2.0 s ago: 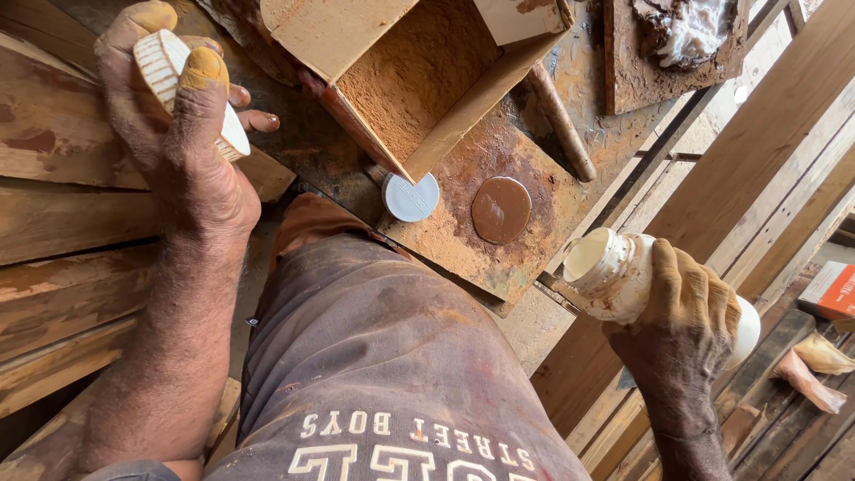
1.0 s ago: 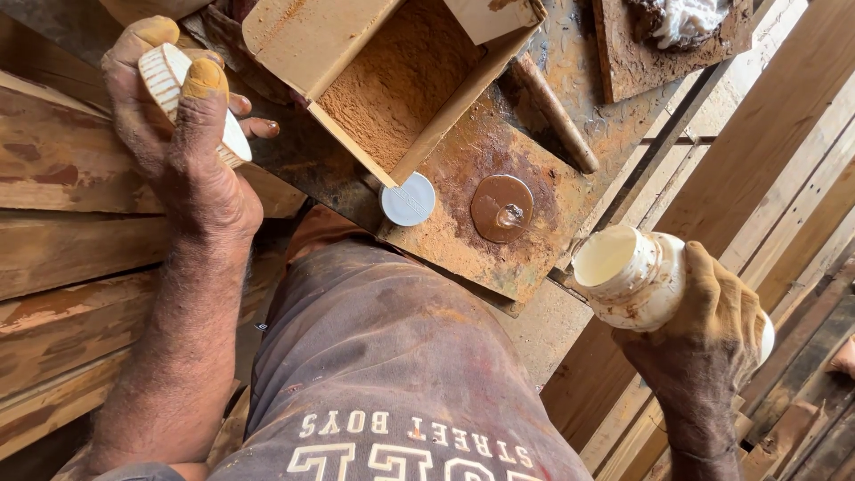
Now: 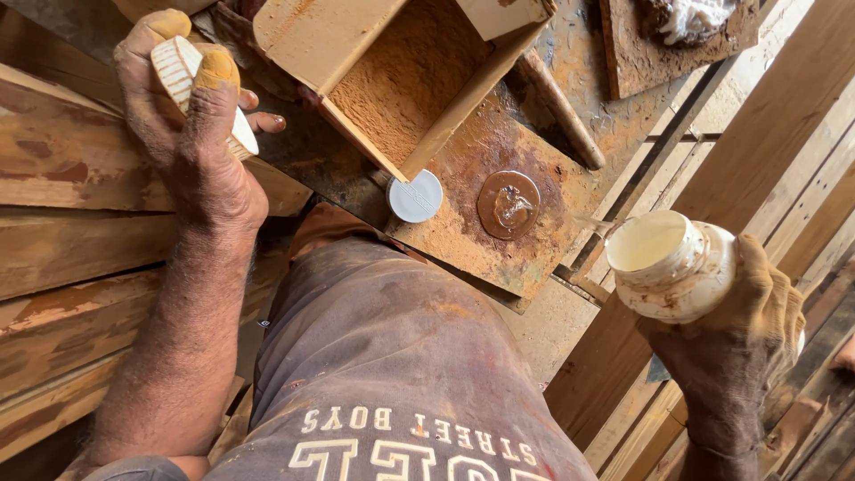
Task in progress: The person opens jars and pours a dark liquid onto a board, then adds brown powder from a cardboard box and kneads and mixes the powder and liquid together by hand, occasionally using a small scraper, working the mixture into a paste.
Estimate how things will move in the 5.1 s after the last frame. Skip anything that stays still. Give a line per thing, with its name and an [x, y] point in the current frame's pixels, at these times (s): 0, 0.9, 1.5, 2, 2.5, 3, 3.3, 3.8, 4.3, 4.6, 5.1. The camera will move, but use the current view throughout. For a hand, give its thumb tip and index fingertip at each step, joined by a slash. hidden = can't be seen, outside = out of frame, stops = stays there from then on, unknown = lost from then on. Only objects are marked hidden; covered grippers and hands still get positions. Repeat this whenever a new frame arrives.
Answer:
white plastic jar with orange label: [688, 277] [666, 293] [674, 287] [671, 290] [633, 306] [626, 307] [624, 307] [617, 307] [552, 284] [562, 276] [559, 264]
white ribbed jar lid: [203, 98] [222, 101] [227, 98] [229, 97] [237, 93] [238, 90] [238, 90] [238, 94] [211, 90] [359, 77] [589, 245]
left hand: [226, 76]/[182, 38] [248, 80]/[202, 38] [252, 80]/[212, 39] [254, 77]/[216, 37] [269, 69]/[224, 33] [268, 75]/[224, 29] [269, 71]/[226, 30] [269, 73]/[229, 34] [247, 79]/[202, 14] [505, 159]/outside [574, 333]/[638, 222]
right hand: [633, 301]/[744, 247] [618, 323]/[729, 262] [631, 312]/[738, 254] [623, 315]/[733, 264] [593, 327]/[694, 267] [591, 323]/[678, 268] [587, 320]/[673, 267] [586, 328]/[665, 264] [567, 320]/[548, 256] [627, 301]/[578, 215] [488, 340]/[529, 270]

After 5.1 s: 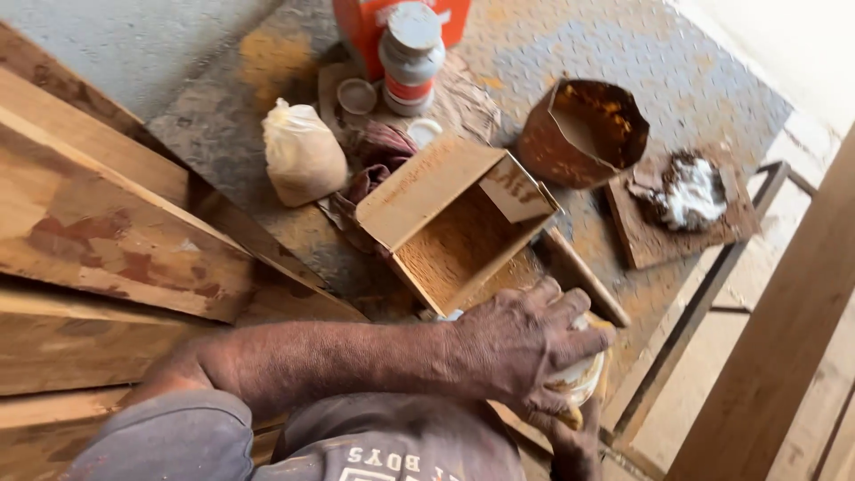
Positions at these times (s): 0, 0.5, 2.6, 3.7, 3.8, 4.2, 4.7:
white plastic jar with orange label: [568, 385] [507, 374] [473, 162] [547, 128] [547, 128] hidden hidden
white ribbed jar lid: [574, 358] [513, 351] [464, 126] [492, 73] [492, 73] hidden hidden
small flat metal scraper: outside outside outside outside outside outside [751, 459]
left hand: [570, 424]/[599, 337] [496, 408]/[571, 341] [475, 163]/[457, 120] [391, 294]/[385, 286] [359, 309]/[353, 302] [333, 335]/[326, 328] [293, 383]/[286, 378]
right hand: [524, 473]/[556, 404] [491, 389]/[531, 327] unknown

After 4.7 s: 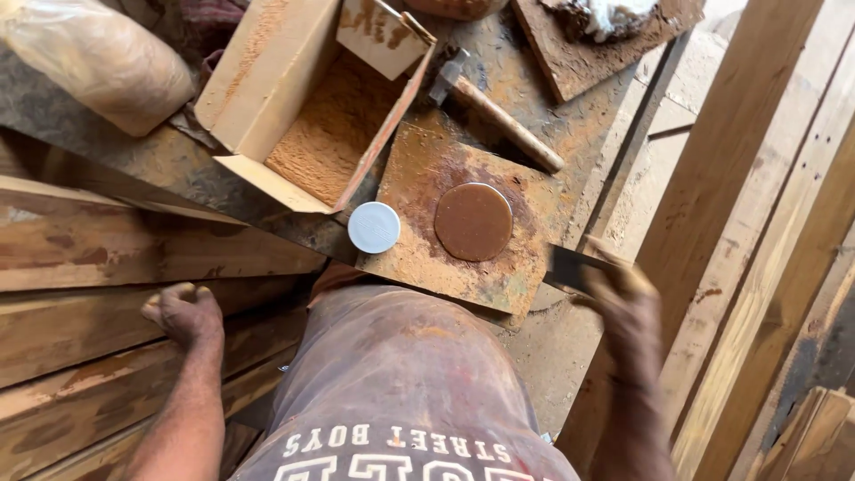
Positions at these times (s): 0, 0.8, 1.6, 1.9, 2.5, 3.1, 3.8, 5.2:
small flat metal scraper: [577, 271] [426, 138] [387, 153] [367, 170] [425, 157] [384, 187] [366, 194] [434, 167]
left hand: [198, 291]/[186, 288] [230, 288]/[226, 290] [247, 285]/[245, 287] [245, 271]/[243, 272] [250, 267]/[249, 270] [248, 275]/[246, 278] [260, 283]/[259, 285] [264, 277]/[262, 276]
right hand: [598, 267]/[599, 251] [485, 163]/[470, 150] [452, 162]/[448, 166] [434, 181]/[424, 187] [488, 165]/[483, 162] [452, 222]/[437, 209] [437, 202]/[430, 215] [478, 176]/[475, 173]

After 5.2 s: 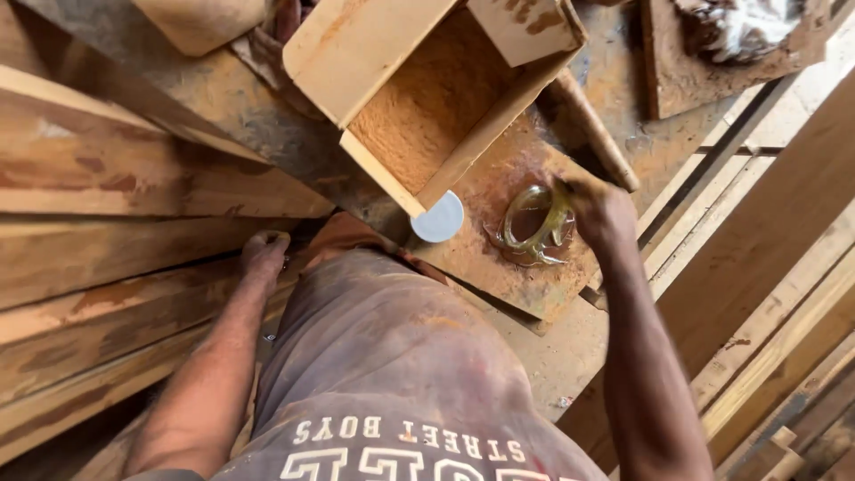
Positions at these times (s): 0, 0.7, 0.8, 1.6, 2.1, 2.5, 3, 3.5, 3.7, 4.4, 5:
small flat metal scraper: [562, 207] [516, 248] [534, 233] [580, 226] [552, 210] [540, 229] [504, 200] [516, 250] [558, 258] [554, 229] [557, 231]
left hand: [281, 238]/[277, 235] [285, 261]/[281, 258] [283, 260]/[280, 258] [288, 230]/[285, 228] [286, 234]/[280, 235] [284, 233]/[279, 233] [285, 255]/[281, 252] [300, 265]/[297, 265] [295, 252]/[294, 251] [293, 227]/[289, 224] [291, 237]/[281, 231]
right hand: [561, 197]/[555, 191] [525, 246]/[505, 244] [534, 241]/[524, 228] [580, 233]/[578, 221] [555, 222]/[543, 213] [537, 226]/[536, 225] [514, 205]/[499, 200] [529, 256]/[511, 249] [559, 260]/[553, 248] [571, 244]/[563, 228] [570, 242]/[556, 238]

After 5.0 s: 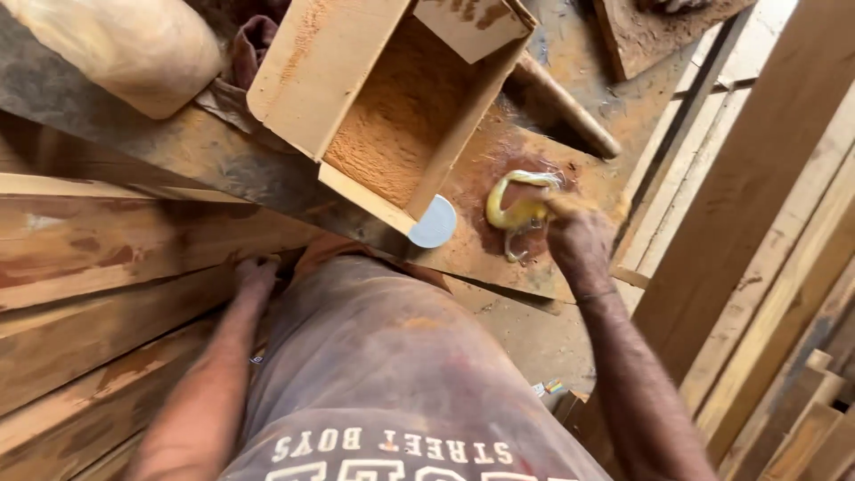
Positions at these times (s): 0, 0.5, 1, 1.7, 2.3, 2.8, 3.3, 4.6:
small flat metal scraper: [534, 208] [556, 182] [520, 190] [467, 199] [489, 223] [525, 198] [519, 229] [546, 251]
left hand: [283, 257]/[274, 253] [277, 255]/[272, 254] [284, 263]/[279, 264] [286, 281]/[283, 281] [288, 277]/[281, 276] [285, 270]/[282, 268] [296, 263]/[290, 262] [296, 262]/[291, 262]
right hand: [549, 217]/[536, 215] [573, 178]/[567, 175] [537, 222]/[533, 221] [472, 189]/[456, 198] [520, 228]/[489, 220] [536, 197]/[526, 193] [522, 236]/[507, 226] [550, 249]/[552, 232]

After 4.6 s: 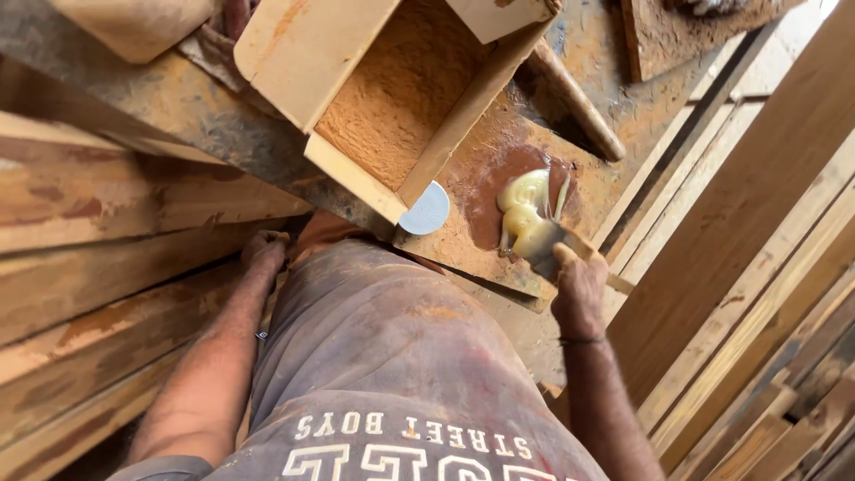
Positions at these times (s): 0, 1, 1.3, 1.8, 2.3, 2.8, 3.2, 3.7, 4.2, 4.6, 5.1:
small flat metal scraper: [550, 249] [539, 202] [545, 183] [528, 223] [559, 210] [514, 225] [522, 158] [514, 228] [547, 194] [539, 231] [518, 225]
left hand: [286, 238]/[280, 238] [281, 223]/[278, 222] [274, 241]/[271, 248] [273, 237]/[268, 235] [266, 239]/[262, 239] [281, 250]/[272, 246] [268, 257]/[264, 257] [270, 264]/[267, 263] [275, 255]/[272, 255] [278, 254]/[270, 254] [272, 242]/[273, 241]
right hand: [556, 247]/[558, 231] [546, 214]/[542, 206] [548, 192]/[538, 184] [535, 228]/[530, 213] [556, 209]/[545, 206] [527, 239]/[515, 227] [519, 160]/[513, 153] [522, 214]/[502, 219] [554, 186]/[540, 185] [549, 230]/[534, 231] [545, 223]/[530, 217]

